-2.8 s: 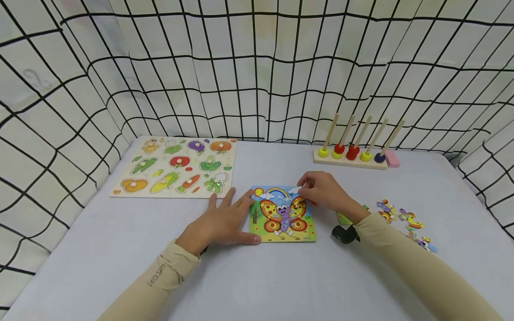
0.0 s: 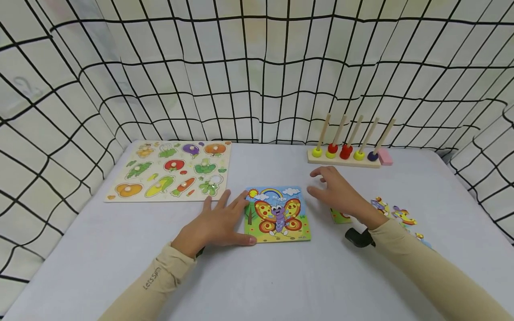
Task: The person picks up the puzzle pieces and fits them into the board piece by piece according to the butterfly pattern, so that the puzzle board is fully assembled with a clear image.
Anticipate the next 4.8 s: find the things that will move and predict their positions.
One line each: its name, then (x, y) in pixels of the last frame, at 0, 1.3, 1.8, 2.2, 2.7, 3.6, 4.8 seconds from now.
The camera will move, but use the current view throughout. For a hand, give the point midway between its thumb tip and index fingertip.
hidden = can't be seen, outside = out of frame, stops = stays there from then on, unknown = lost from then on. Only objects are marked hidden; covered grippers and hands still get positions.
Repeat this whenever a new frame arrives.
right hand: (299, 182) (332, 179) (340, 186) (344, 196) (348, 204) (349, 217) (344, 209)

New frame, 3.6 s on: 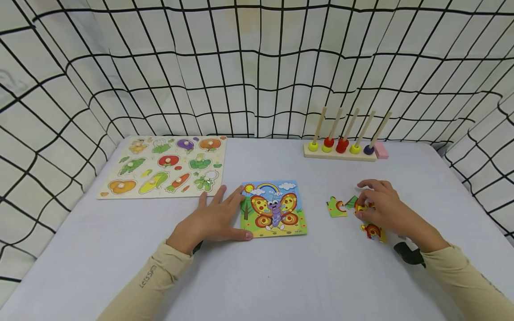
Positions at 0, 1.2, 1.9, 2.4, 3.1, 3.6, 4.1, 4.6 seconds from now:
green tree and wing puzzle piece: (357, 204) (357, 204) (354, 202) (344, 198) (315, 195) (290, 199) (261, 206) (254, 205)
right hand: (345, 212) (340, 204) (342, 197) (334, 192) (307, 189) (284, 194) (258, 200) (250, 200)

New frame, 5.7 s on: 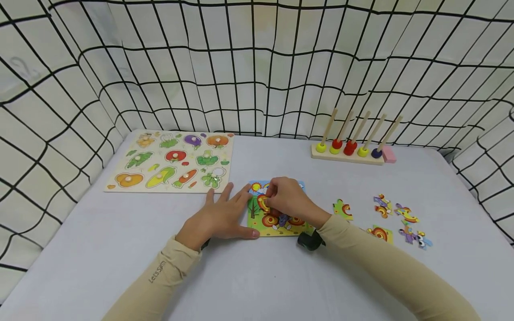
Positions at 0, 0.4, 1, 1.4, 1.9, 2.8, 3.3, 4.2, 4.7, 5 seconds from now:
right hand: (257, 200) (257, 200) (256, 199) (254, 195) (276, 185) (345, 176) (377, 184) (396, 207) (398, 225) (399, 230)

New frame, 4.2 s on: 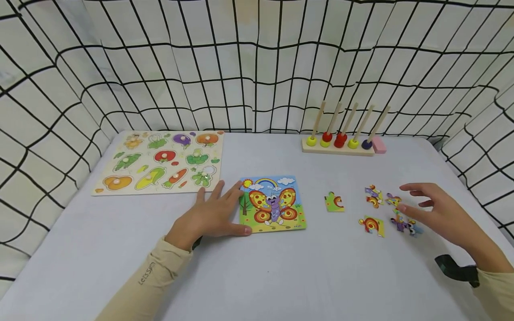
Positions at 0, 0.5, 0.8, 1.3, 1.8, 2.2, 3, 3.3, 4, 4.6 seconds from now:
purple butterfly face puzzle piece: (406, 226) (406, 226) (405, 223) (405, 224) (407, 224) (407, 224) (399, 212) (392, 209) (372, 202) (346, 200)
right hand: (387, 197) (389, 216) (390, 220) (389, 223) (388, 222) (390, 222) (392, 209) (386, 204) (358, 192) (337, 191)

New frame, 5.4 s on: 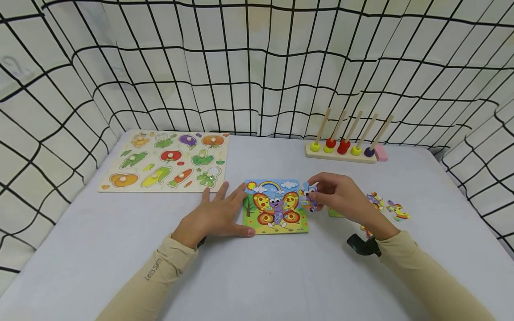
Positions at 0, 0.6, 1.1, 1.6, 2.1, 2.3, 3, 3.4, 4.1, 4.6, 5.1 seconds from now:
purple butterfly face puzzle piece: (312, 198) (281, 201) (277, 201) stops
right hand: (297, 192) (271, 192) (265, 194) (263, 196) (263, 197) (263, 197) (264, 199) (263, 199) (270, 193) (301, 188) (327, 185)

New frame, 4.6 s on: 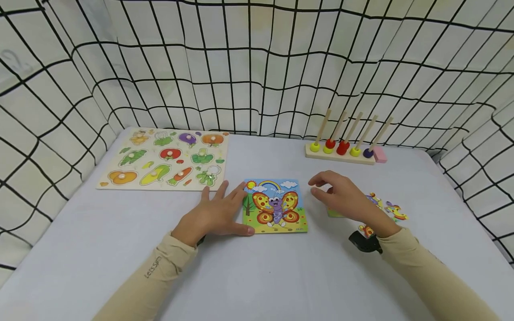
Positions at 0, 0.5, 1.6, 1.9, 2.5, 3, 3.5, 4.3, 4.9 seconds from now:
right hand: (300, 188) (326, 185) (374, 195) (380, 197) (388, 205) (382, 207) (380, 211) (380, 213) (378, 207)

